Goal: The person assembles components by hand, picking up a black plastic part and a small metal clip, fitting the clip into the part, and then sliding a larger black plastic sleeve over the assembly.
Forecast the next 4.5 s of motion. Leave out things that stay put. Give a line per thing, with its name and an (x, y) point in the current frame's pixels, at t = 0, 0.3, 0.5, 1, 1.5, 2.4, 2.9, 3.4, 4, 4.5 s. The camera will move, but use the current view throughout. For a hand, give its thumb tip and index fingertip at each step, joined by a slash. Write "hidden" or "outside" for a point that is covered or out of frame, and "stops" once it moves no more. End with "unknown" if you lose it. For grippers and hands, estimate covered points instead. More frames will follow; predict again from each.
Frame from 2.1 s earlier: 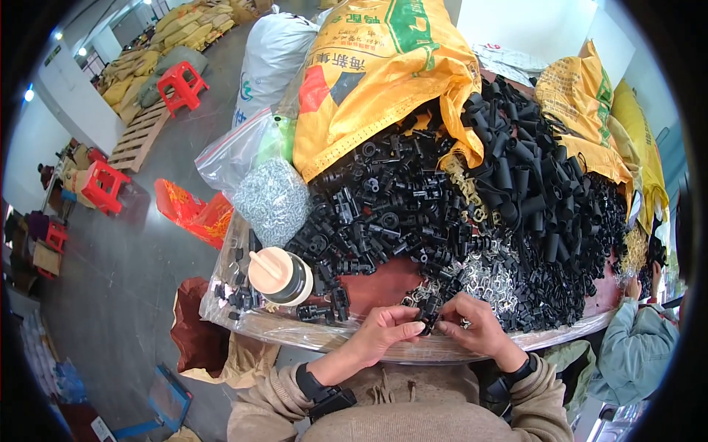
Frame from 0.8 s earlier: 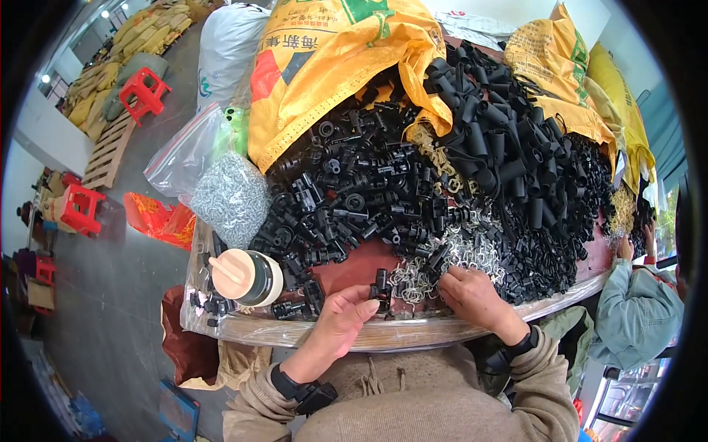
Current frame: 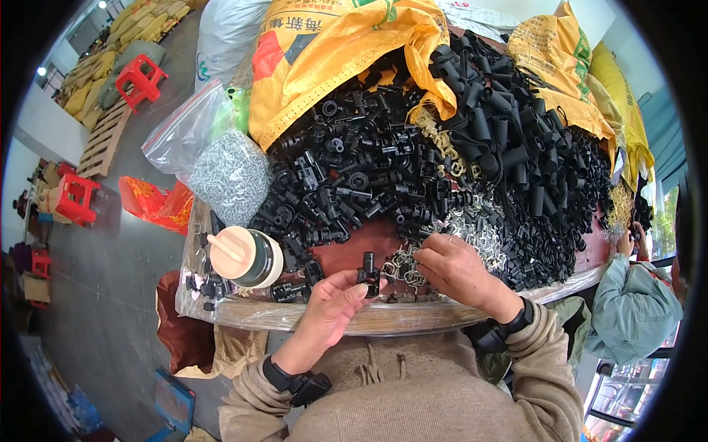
black plastic valve part: (368, 274) (372, 273) (373, 269) (370, 270) (366, 269) (384, 261) (397, 265) (389, 260) stops
small metal clip: hidden hidden hidden hidden hidden (421, 254) (413, 276) (410, 279) hidden hidden
left hand: (363, 288)/(371, 276) (365, 287)/(372, 274) (366, 283)/(371, 271) (363, 285)/(368, 271) (361, 285)/(366, 272) (378, 272)/(385, 263) (388, 278)/(397, 267) (383, 275)/(393, 266) (380, 273)/(388, 264) (381, 273)/(387, 263)
right hand: (425, 267)/(422, 258) (424, 246)/(422, 234) (426, 239)/(425, 227) (421, 259)/(422, 251) (424, 270)/(424, 266) (423, 260)/(426, 254) (420, 272)/(415, 277) (418, 282)/(417, 290) (467, 242)/(469, 239) (452, 173)/(455, 169)

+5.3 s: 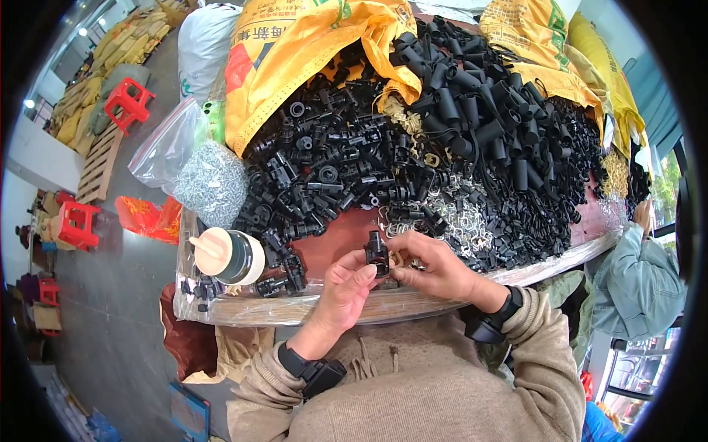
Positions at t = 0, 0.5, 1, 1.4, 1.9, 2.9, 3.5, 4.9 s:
black plastic valve part: (376, 253) (382, 260) (380, 251) (377, 249) (382, 248) (377, 256) (372, 254) (412, 268)
beige plastic clip: (396, 260) (397, 265) (391, 260) (387, 263) (384, 267) (376, 267) (371, 264) hidden
left hand: (370, 270)/(379, 254) (376, 279)/(383, 261) (374, 267)/(383, 253) (371, 265)/(380, 252) (374, 264)/(383, 252) (370, 265)/(383, 262) (365, 261)/(376, 258) (403, 271)/(413, 263)
right hand: (398, 267)/(393, 254) (401, 263)/(392, 259) (396, 266)/(394, 248) (390, 268)/(386, 252) (393, 263)/(390, 259) (409, 259)/(408, 250) (463, 214)/(462, 202) (416, 269)/(414, 256)

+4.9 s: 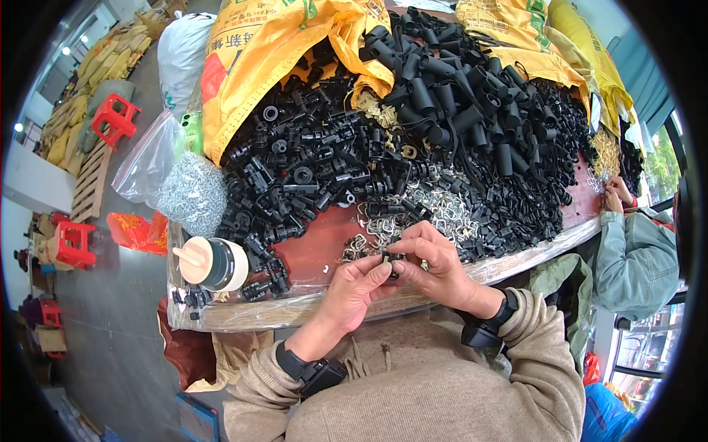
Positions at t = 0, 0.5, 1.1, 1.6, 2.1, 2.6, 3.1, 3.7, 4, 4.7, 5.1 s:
black plastic valve part: (393, 263) (386, 255) (382, 254) (375, 262) (375, 272) (371, 267) (378, 268) (386, 270) (384, 265) (386, 274) (376, 300)
black plastic sleeve: hidden hidden (455, 142) (408, 246) (407, 263) (399, 262) (409, 288) (412, 277) (409, 275) (415, 281) (406, 301)
left hand: (384, 266)/(395, 258) (375, 263)/(387, 260) (374, 264)/(378, 251) (378, 268)/(378, 252) (380, 276)/(381, 260) (373, 264)/(372, 249) (384, 275)/(378, 248) (389, 286)/(383, 246) (391, 282)/(382, 244) (368, 254)/(364, 235) (365, 231)/(376, 221)
right hand: (397, 263)/(393, 250) (434, 174)/(426, 151) (450, 152)/(448, 133) (421, 255)/(412, 227) (417, 274)/(411, 248) (412, 273)/(406, 251) (422, 328)/(369, 263) (417, 305)/(379, 245) (413, 300)/(382, 237) (433, 267)/(380, 254) (419, 287)/(366, 281)

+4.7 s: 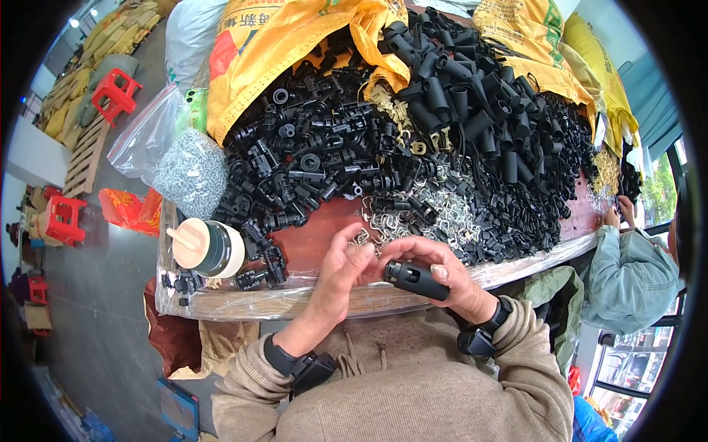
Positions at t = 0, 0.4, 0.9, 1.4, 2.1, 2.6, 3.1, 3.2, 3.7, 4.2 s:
black plastic valve part: (392, 272) (378, 298) hidden hidden hidden hidden hidden hidden hidden hidden
black plastic sleeve: (420, 282) (409, 301) (402, 306) (403, 306) hidden hidden hidden hidden hidden hidden
black plastic valve part: hidden hidden hidden hidden hidden hidden (338, 261) (340, 261) (340, 261) (394, 265)
left hand: (372, 251)/(367, 230) (372, 227)/(380, 216) (383, 233)/(395, 225) (387, 240)/(395, 228) (302, 272)/(298, 241) (311, 270)/(309, 247) (333, 270)/(338, 254) (333, 269)/(339, 252) (338, 249)/(341, 239) (381, 264)/(395, 248)
right hand: (442, 269)/(384, 251) (427, 288)/(369, 278) (413, 292)/(376, 290) (410, 287)/(382, 286) (541, 297)/(545, 285) (447, 243)/(450, 236) (439, 234)/(445, 231) (439, 235)/(445, 231) (433, 254)/(436, 252) (402, 283)/(405, 276)

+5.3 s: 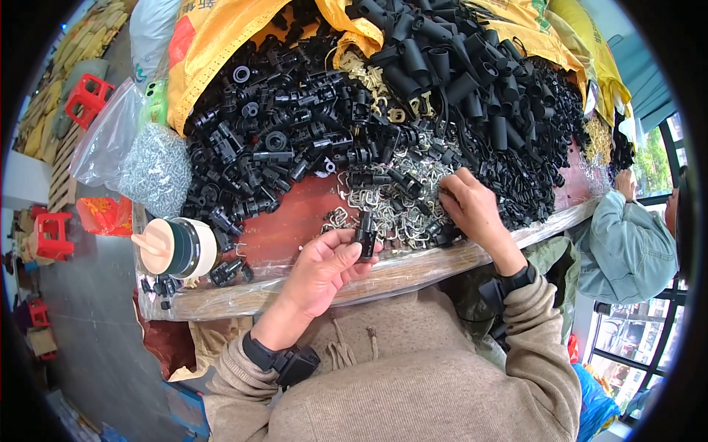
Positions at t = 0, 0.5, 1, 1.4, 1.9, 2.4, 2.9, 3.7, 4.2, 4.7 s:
black plastic valve part: (364, 236) (363, 235) (363, 234) (367, 232) (368, 236) (375, 237) (380, 240) (367, 243) (361, 237) (357, 230)
small metal clip: hidden (442, 195) (421, 212) (394, 232) (386, 250) (378, 252) hidden hidden hidden hidden
beige plastic clip: (396, 115) (396, 115) (396, 115) (396, 115) (396, 115) (396, 115) (396, 115) (396, 115) (406, 123) (376, 228)
right hand: (446, 196)/(448, 192) (445, 191)/(446, 194) (425, 209)/(422, 207) (404, 236)/(399, 217) (391, 245)/(387, 241) (387, 248)/(393, 246) (391, 254)/(396, 251) (409, 155)/(411, 146) (411, 122)/(414, 124) (386, 226)/(384, 234)

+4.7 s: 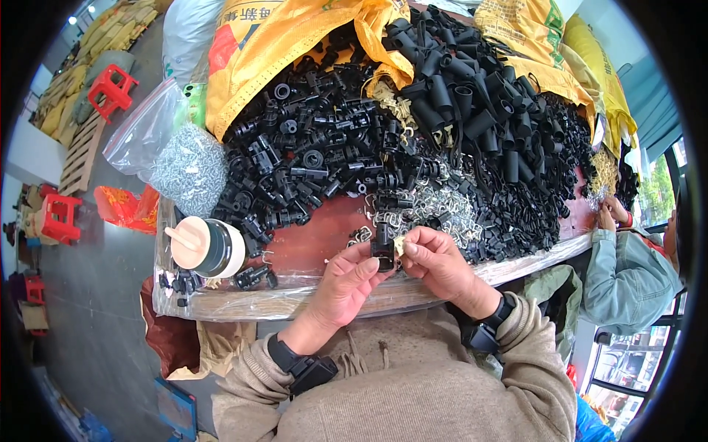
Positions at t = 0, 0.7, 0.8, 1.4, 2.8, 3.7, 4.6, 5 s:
black plastic valve part: (383, 246) (379, 242) (381, 243) (388, 253) (385, 244) (395, 260) (400, 257) (392, 261)
beige plastic clip: (399, 246) (407, 253) (407, 253) (389, 265) (380, 251) (390, 263) (391, 258) hidden
black plastic sleeve: (511, 167) (511, 167) (511, 167) (511, 167) (511, 167) hidden (465, 259) (410, 293)
left hand: (373, 261)/(385, 242) (371, 258)/(380, 240) (373, 259)/(381, 241) (379, 267)/(387, 255) (379, 254)/(387, 243) (384, 266)/(398, 261) (387, 267)/(392, 251) (384, 260)/(393, 249)
right hand: (408, 244)/(406, 252) (412, 254)/(414, 249) (412, 253)/(414, 249) (408, 258)/(412, 242) (396, 261)/(387, 233) (484, 187)/(489, 173) (475, 233)/(463, 216) (408, 274)/(398, 237)

